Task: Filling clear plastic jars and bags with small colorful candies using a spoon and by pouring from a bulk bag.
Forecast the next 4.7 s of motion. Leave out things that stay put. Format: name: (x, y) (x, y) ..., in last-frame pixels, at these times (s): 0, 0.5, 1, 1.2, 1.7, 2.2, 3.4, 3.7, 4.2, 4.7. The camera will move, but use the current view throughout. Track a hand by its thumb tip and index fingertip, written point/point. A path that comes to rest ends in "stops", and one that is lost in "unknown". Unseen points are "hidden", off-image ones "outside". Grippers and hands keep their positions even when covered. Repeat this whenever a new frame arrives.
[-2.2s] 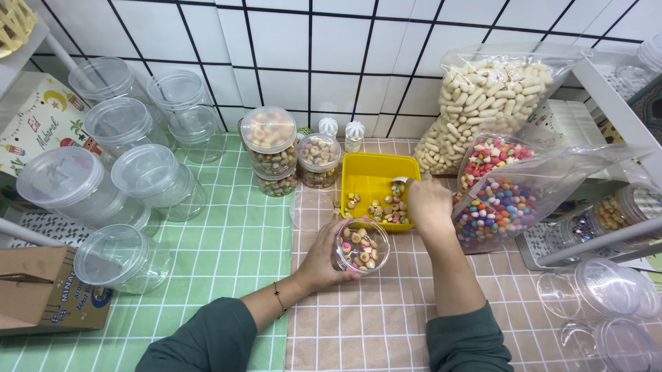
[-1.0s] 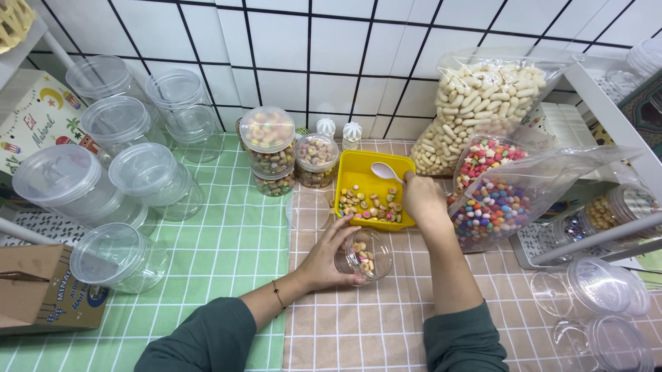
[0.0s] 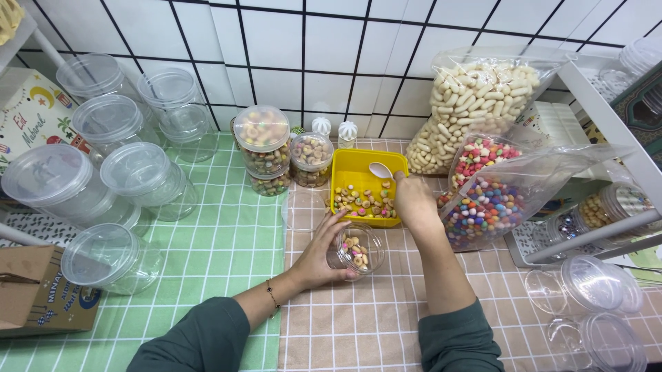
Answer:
small open clear candy jar: (355, 251) (355, 246) (354, 245) (352, 243) (342, 235) (344, 246) (351, 247) (348, 244) (344, 241) (353, 252)
white plastic spoon: (388, 174) (368, 199) (370, 201) (374, 192) (373, 195) (382, 175) (369, 198) (373, 192) (367, 198) (372, 175)
left hand: (356, 284)/(351, 224) (355, 280)/(348, 220) (354, 279)/(346, 218) (353, 277)/(343, 215) (343, 269)/(328, 209) (337, 276)/(333, 216) (346, 278)/(340, 220) (342, 273)/(335, 217) (338, 272)/(330, 213) (353, 286)/(342, 223)
right hand: (405, 192)/(397, 181) (396, 205)/(381, 196) (390, 205)/(383, 202) (397, 198)/(389, 194) (406, 206)/(393, 200) (413, 195)/(396, 186) (392, 200)/(387, 201) (401, 199)/(395, 196) (406, 208)/(388, 203) (395, 197)/(381, 181)

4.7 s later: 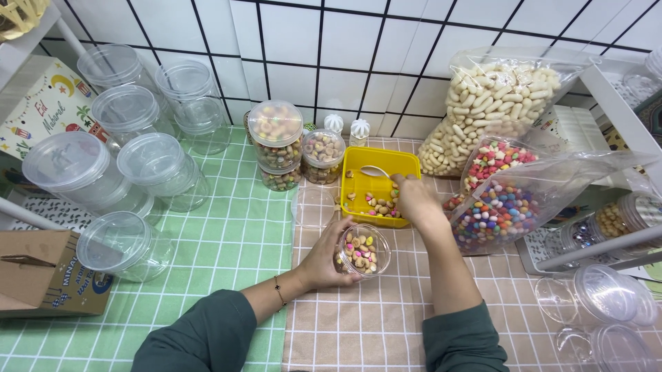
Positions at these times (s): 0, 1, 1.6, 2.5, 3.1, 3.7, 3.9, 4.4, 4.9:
white plastic spoon: (384, 174) (374, 202) (389, 191) (396, 190) (392, 188) (374, 202) (378, 198) (385, 182) (375, 207)
left hand: (360, 284)/(352, 221) (363, 278)/(356, 223) (362, 277)/(355, 223) (361, 275)/(352, 221) stops
right hand: (406, 198)/(393, 180) (397, 202)/(388, 201) (414, 198)/(398, 191) (419, 195)/(410, 190) (416, 195)/(406, 191) (400, 205)/(389, 202) (407, 202)/(394, 199) (417, 201)/(400, 191) (399, 210)/(387, 204)

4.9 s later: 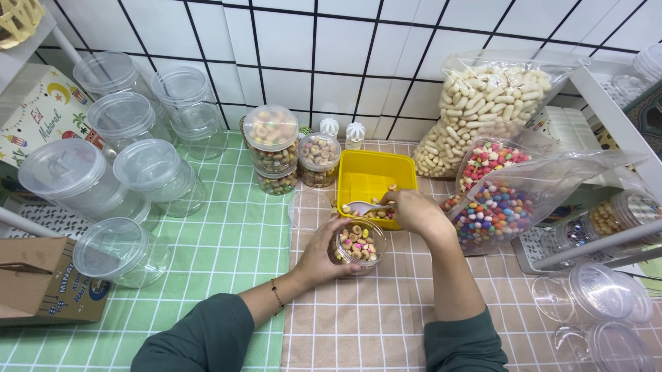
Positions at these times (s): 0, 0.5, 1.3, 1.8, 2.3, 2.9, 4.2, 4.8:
white plastic spoon: (372, 209) (372, 204) (398, 187) (388, 212) (388, 198) (385, 198) (372, 206) (377, 196)
left hand: (360, 273)/(348, 222) (361, 274)/(349, 222) (358, 271)/(347, 221) (361, 272)/(350, 224) (360, 271)/(354, 229) (355, 266)/(343, 230) (362, 272)/(353, 236) (361, 269)/(350, 233)
right hand: (396, 212)/(384, 206) (396, 205)/(387, 203) (432, 195)/(412, 194) (413, 210)/(399, 210) (413, 201)/(408, 198) (419, 205)/(410, 198) (398, 210)/(387, 205) (407, 201)/(398, 197)

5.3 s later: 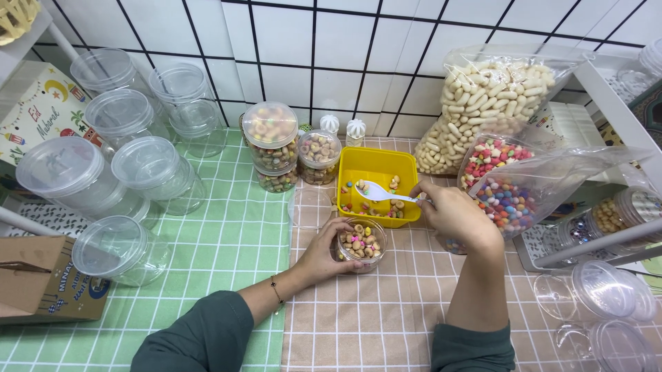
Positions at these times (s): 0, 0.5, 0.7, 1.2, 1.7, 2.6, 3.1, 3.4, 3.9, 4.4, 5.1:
white plastic spoon: (388, 195) (382, 203) (376, 205) (389, 194) (384, 191) (379, 174) (371, 208) (380, 199) (387, 215) (411, 217) (392, 182)
left hand: (359, 269)/(349, 232) (360, 268)/(349, 231) (359, 269)/(350, 232) (359, 269)/(350, 232) (359, 268)/(348, 230) (361, 269)/(350, 235) (361, 270)/(354, 225) (361, 270)/(354, 225) (362, 270)/(350, 223) (362, 270)/(352, 223) (365, 272)/(352, 209)
right hand: (420, 203)/(412, 198) (414, 208)/(399, 203) (402, 207)/(394, 205) (412, 200)/(406, 197) (413, 198)/(407, 193) (402, 186)/(398, 180) (400, 212)/(392, 208) (403, 212)/(399, 203) (417, 227)/(415, 220) (431, 216)/(434, 207) (393, 183)/(389, 182)

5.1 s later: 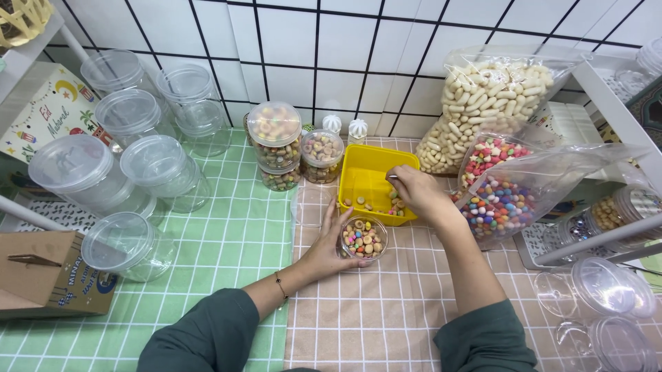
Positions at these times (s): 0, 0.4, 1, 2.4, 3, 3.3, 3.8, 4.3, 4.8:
white plastic spoon: (393, 180) (398, 200) (391, 198) (378, 198) (369, 193) (371, 192) (373, 190) (380, 202) (400, 196)
right hand: (394, 181)/(391, 180) (415, 187)/(409, 189) (419, 193)/(415, 190) (394, 206)/(390, 205) (382, 207)/(373, 198) (389, 208)/(377, 196) (395, 206)/(380, 194) (412, 198)/(404, 181) (423, 196)/(417, 177)

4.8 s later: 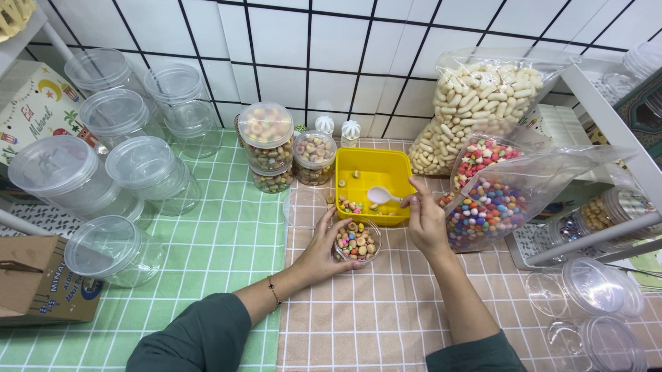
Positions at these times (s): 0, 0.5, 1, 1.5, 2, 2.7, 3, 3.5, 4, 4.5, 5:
white plastic spoon: (392, 198) (376, 205) (375, 208) (376, 205) (381, 200) (374, 206) (376, 202) (387, 195) (374, 205) (375, 206) (387, 199)
right hand: (415, 198)/(410, 179) (413, 196)/(403, 180) (416, 194)/(412, 175) (418, 193)/(416, 176) (405, 200)/(400, 183) (404, 200)/(399, 184) (418, 197)/(411, 180) (415, 198)/(407, 179) (410, 197)/(400, 185) (412, 199)/(404, 187) (434, 198)/(437, 183)

